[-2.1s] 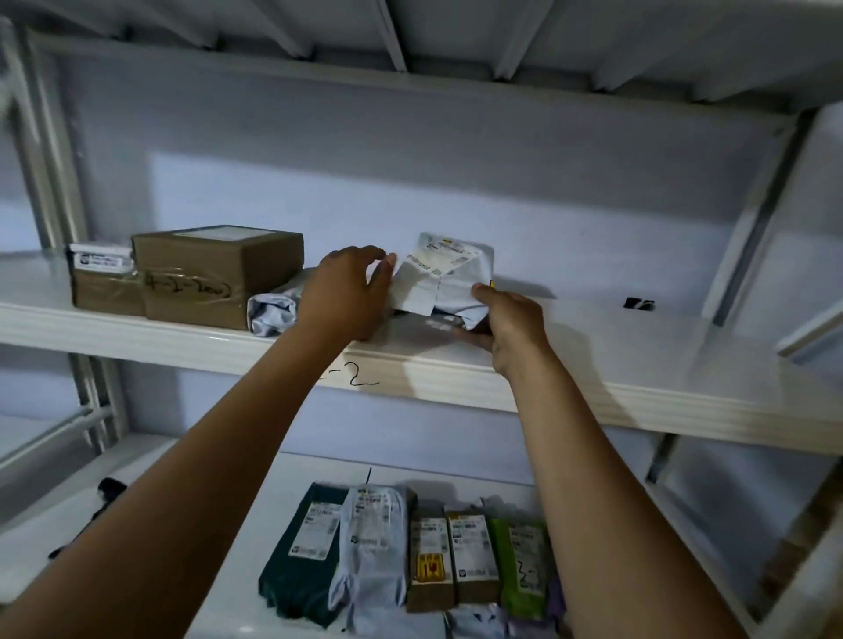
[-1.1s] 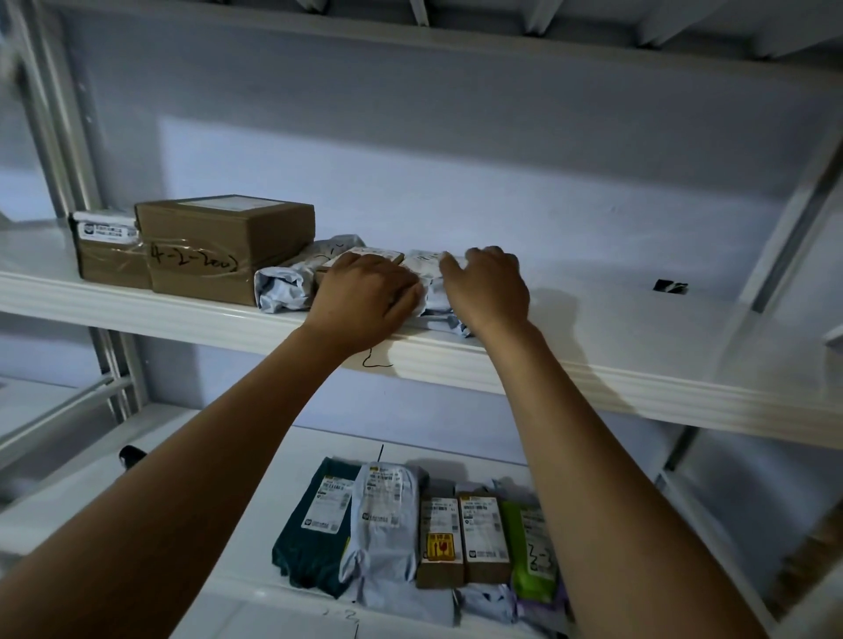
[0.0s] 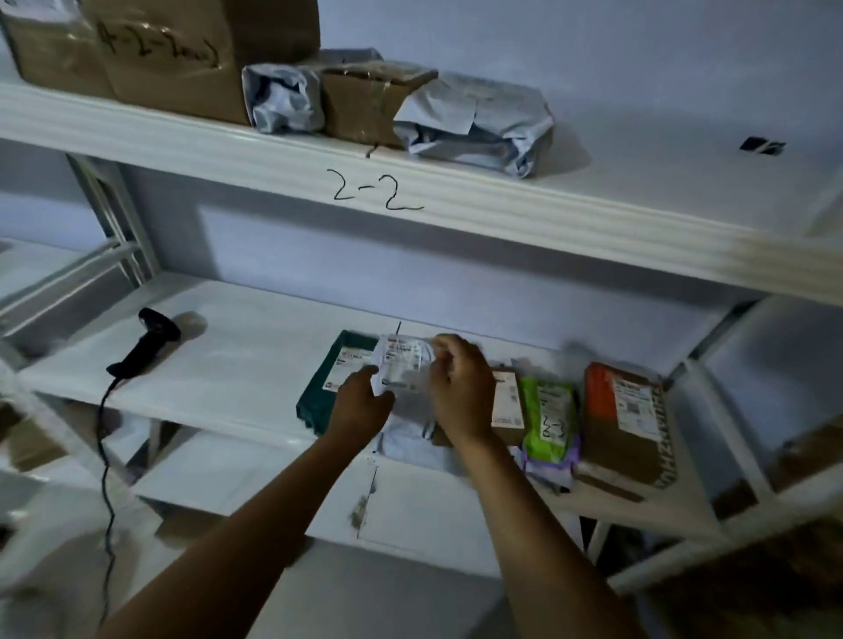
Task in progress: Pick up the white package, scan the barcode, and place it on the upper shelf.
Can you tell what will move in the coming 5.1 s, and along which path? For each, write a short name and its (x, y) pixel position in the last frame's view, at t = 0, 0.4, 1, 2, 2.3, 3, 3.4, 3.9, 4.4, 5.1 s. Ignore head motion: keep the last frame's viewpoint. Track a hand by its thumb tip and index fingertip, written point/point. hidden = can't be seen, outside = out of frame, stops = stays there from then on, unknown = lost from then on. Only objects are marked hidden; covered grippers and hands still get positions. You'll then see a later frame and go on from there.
large white mailer package: (404, 373) (406, 351) (197, 323) (174, 293) (75, 242) (8, 275) (25, 282) (41, 282) (51, 283) (58, 289)
black corded barcode scanner: (145, 345) (145, 345) (145, 345) (126, 312) (26, 271) outside outside outside stops
left hand: (391, 387)/(379, 367) (402, 372)/(385, 388) (202, 338)/(198, 345) (126, 334)/(120, 334) (27, 292)/(25, 301) outside outside outside outside outside
right hand: (442, 350)/(433, 334) (421, 377)/(431, 375) (225, 340)/(249, 326) (176, 307)/(200, 318) (79, 261)/(123, 273) outside/(63, 310) (14, 321)/(72, 312) (33, 313)/(88, 311) (42, 312)/(98, 312) (54, 322)/(100, 318)

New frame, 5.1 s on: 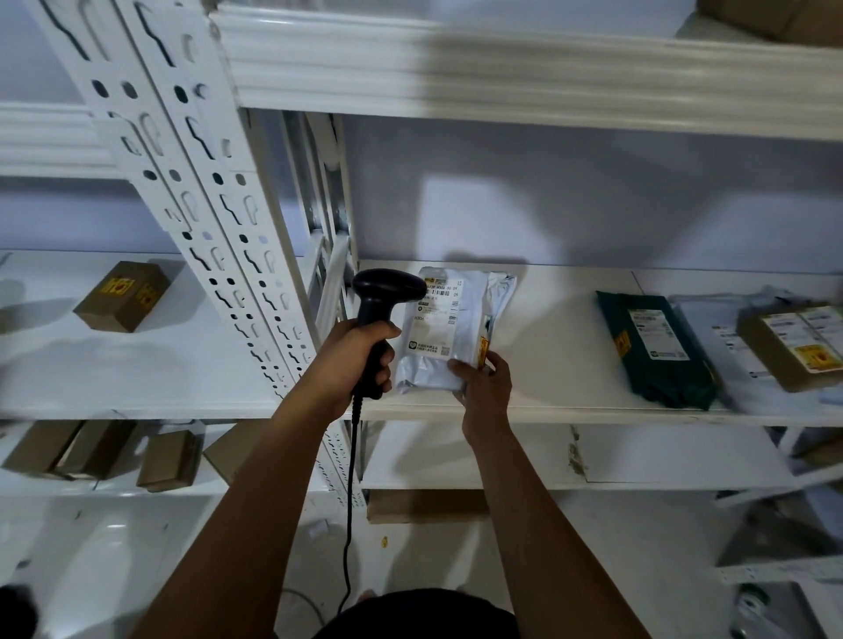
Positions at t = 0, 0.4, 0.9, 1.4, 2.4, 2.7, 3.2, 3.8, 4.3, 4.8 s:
large white mailer package: (448, 329) (457, 322) (460, 325) (461, 327) (459, 329) (455, 328) (454, 327) (470, 342) stops
black corded barcode scanner: (378, 311) (383, 318) (385, 316) (386, 321) (391, 331) (390, 331) (393, 333) (396, 334) (396, 326) (395, 326)
left hand: (396, 333)/(388, 339) (401, 341)/(395, 348) (403, 339)/(397, 345) (405, 344)/(399, 353) (408, 352)/(404, 357) (409, 352)/(405, 358) (409, 355)/(407, 361) (412, 354)/(407, 358) (413, 348)/(406, 350) (414, 347)/(409, 350)
right hand: (446, 366)/(473, 351) (451, 359)/(476, 347) (454, 363)/(479, 350) (455, 365)/(481, 352) (455, 370)/(480, 352) (454, 370)/(478, 350) (452, 373)/(477, 349) (464, 376)/(491, 362) stops

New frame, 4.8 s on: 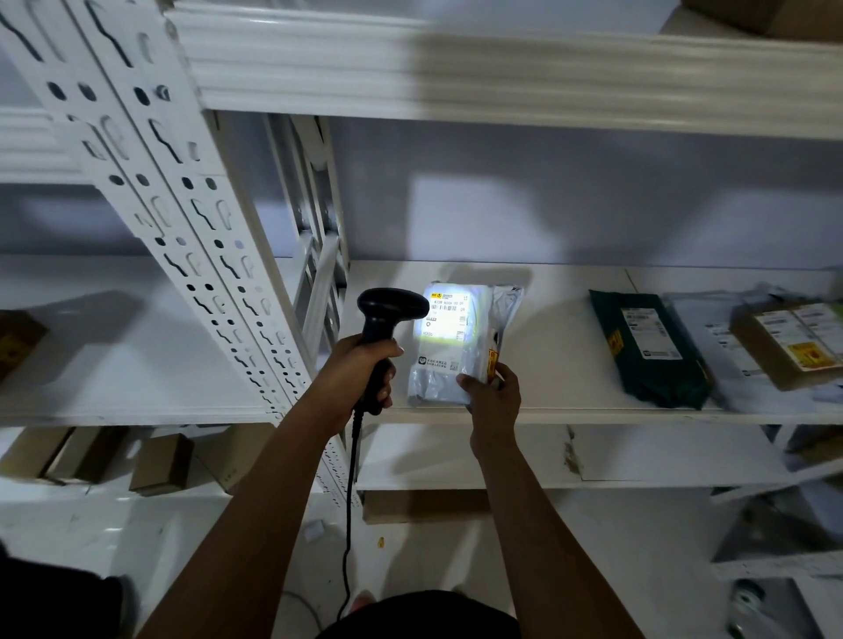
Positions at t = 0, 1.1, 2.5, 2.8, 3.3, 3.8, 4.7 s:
large white mailer package: (458, 344) (454, 340) (510, 372) (541, 371) (720, 339) outside outside
black corded barcode scanner: (381, 329) (383, 331) (403, 349) (392, 349) (385, 350) stops
left hand: (400, 351)/(395, 354) (403, 350)/(400, 354) (411, 382)/(392, 359) (457, 362)/(434, 336) (702, 367)/(686, 321) outside outside
right hand: (454, 379)/(483, 363) (453, 379)/(477, 359) (517, 415)/(531, 403) (547, 419)/(556, 403) (717, 401)/(725, 372) outside outside

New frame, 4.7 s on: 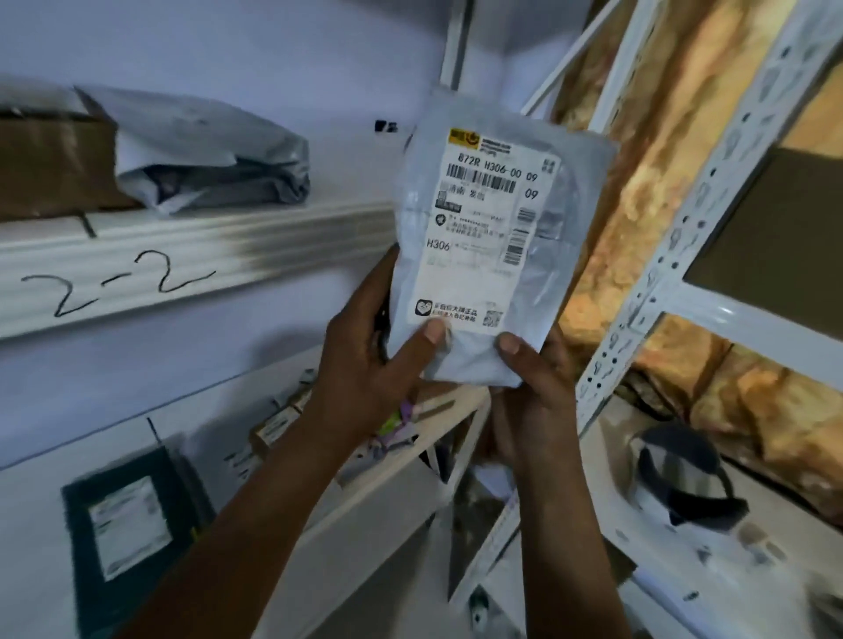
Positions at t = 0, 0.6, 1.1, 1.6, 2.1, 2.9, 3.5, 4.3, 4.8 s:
small white mailer package: (204, 152) (204, 152) (204, 152) (204, 152) (204, 92) (205, 91) (215, 61) (267, 38) (239, 32)
large white mailer package: (487, 240) (447, 75) (416, 69) (387, 40) (355, 92) (360, 109) (362, 112) (295, 133) (272, 125)
left hand: (439, 305)/(415, 235) (428, 150)/(390, 96) (421, 131)/(385, 84) (391, 54)/(340, 55) (333, 85)/(297, 157) (305, 163)/(257, 146) (188, 51)/(189, 63) (213, 21)/outside (225, 32)/(210, 2)
right hand: (489, 325)/(504, 279) (479, 151)/(479, 125) (470, 128)/(454, 114) (433, 80)/(410, 80) (397, 71)/(382, 71) (405, 78)/(411, 131) (420, 81)/(405, 106) (274, 114)/(330, 2) (251, 124)/outside

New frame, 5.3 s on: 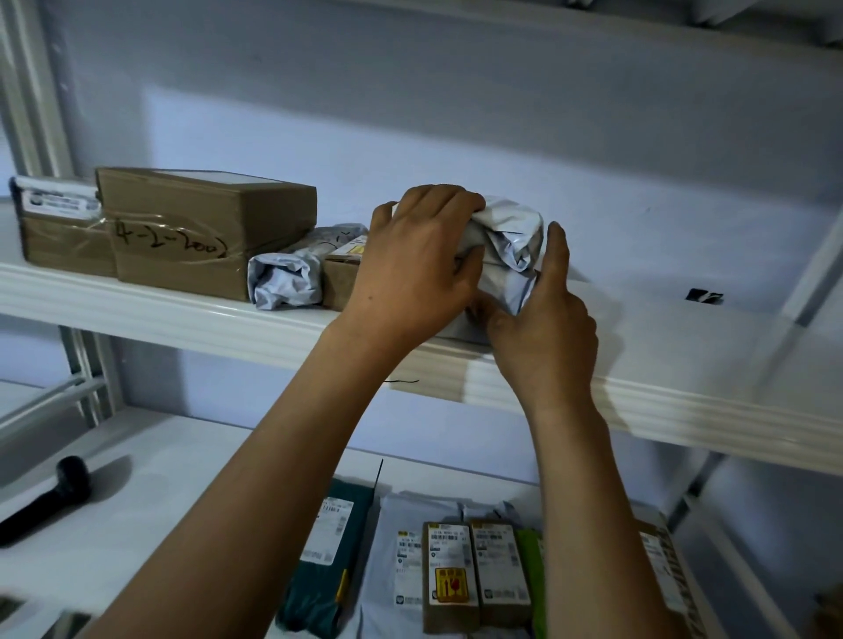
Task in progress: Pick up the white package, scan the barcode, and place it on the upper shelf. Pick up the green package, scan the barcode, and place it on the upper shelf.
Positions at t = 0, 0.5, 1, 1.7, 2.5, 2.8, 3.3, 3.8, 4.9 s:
small white mailer package: (493, 231) (469, 227) (469, 227) hidden hidden hidden hidden hidden hidden
large white mailer package: (494, 290) (466, 298) (466, 298) hidden hidden hidden hidden hidden hidden
black corded barcode scanner: (47, 501) (47, 501) (47, 501) (47, 501) (81, 497) (148, 461) (267, 491) (290, 521) (102, 421)
dark green mailer package: (324, 551) (324, 551) (324, 551) (324, 551) (324, 551) (324, 551) (324, 551) (321, 546) (165, 419)
left hand: (468, 256)/(474, 212) (438, 344)/(444, 261) (391, 454)/(397, 405) (45, 447)/(60, 429) (36, 518)/(42, 490) (101, 480)/(107, 466) (249, 516)/(244, 503) (284, 553)/(280, 539) (80, 447)/(75, 432)
right hand: (478, 291)/(561, 223) (450, 351)/(537, 306) (428, 484)/(459, 434) (72, 443)/(90, 422) (30, 509)/(26, 513) (105, 487)/(93, 479) (288, 518)/(278, 518) (326, 572)/(340, 573) (124, 481)/(162, 457)

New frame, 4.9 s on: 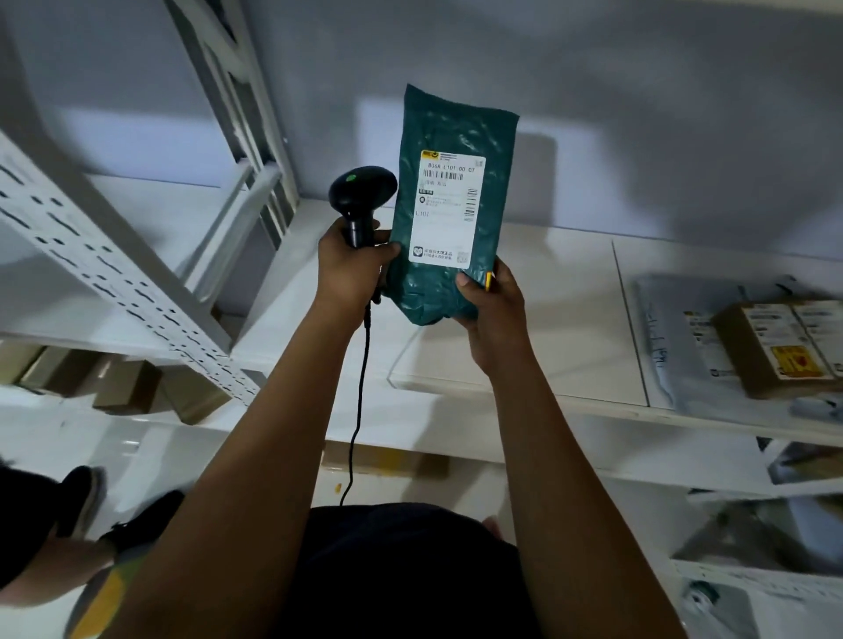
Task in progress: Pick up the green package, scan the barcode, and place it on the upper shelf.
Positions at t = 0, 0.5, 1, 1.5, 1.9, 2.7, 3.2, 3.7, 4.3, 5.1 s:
black corded barcode scanner: (360, 217) (316, 226) (311, 229) (330, 238) (337, 244) (337, 256) (330, 258) (332, 261) (338, 263) (357, 285)
dark green mailer package: (448, 208) (396, 248) (404, 265) (433, 267) (436, 274) (434, 262) (427, 265) (433, 270) (438, 271) (427, 286)
left hand: (394, 249)/(376, 232) (336, 253)/(327, 248) (325, 262)/(324, 261) (347, 264)/(346, 268) (352, 272)/(353, 273) (354, 283)/(353, 286) (349, 285)/(348, 288) (352, 289)/(350, 292) (357, 291)/(355, 293) (355, 323)/(351, 304)
right hand: (452, 283)/(467, 255) (392, 315)/(410, 283) (395, 322)/(427, 299) (420, 318)/(457, 301) (423, 322)/(460, 306) (420, 318)/(457, 297) (415, 327)/(449, 300) (422, 328)/(456, 305) (423, 330)/(461, 305) (412, 342)/(449, 322)

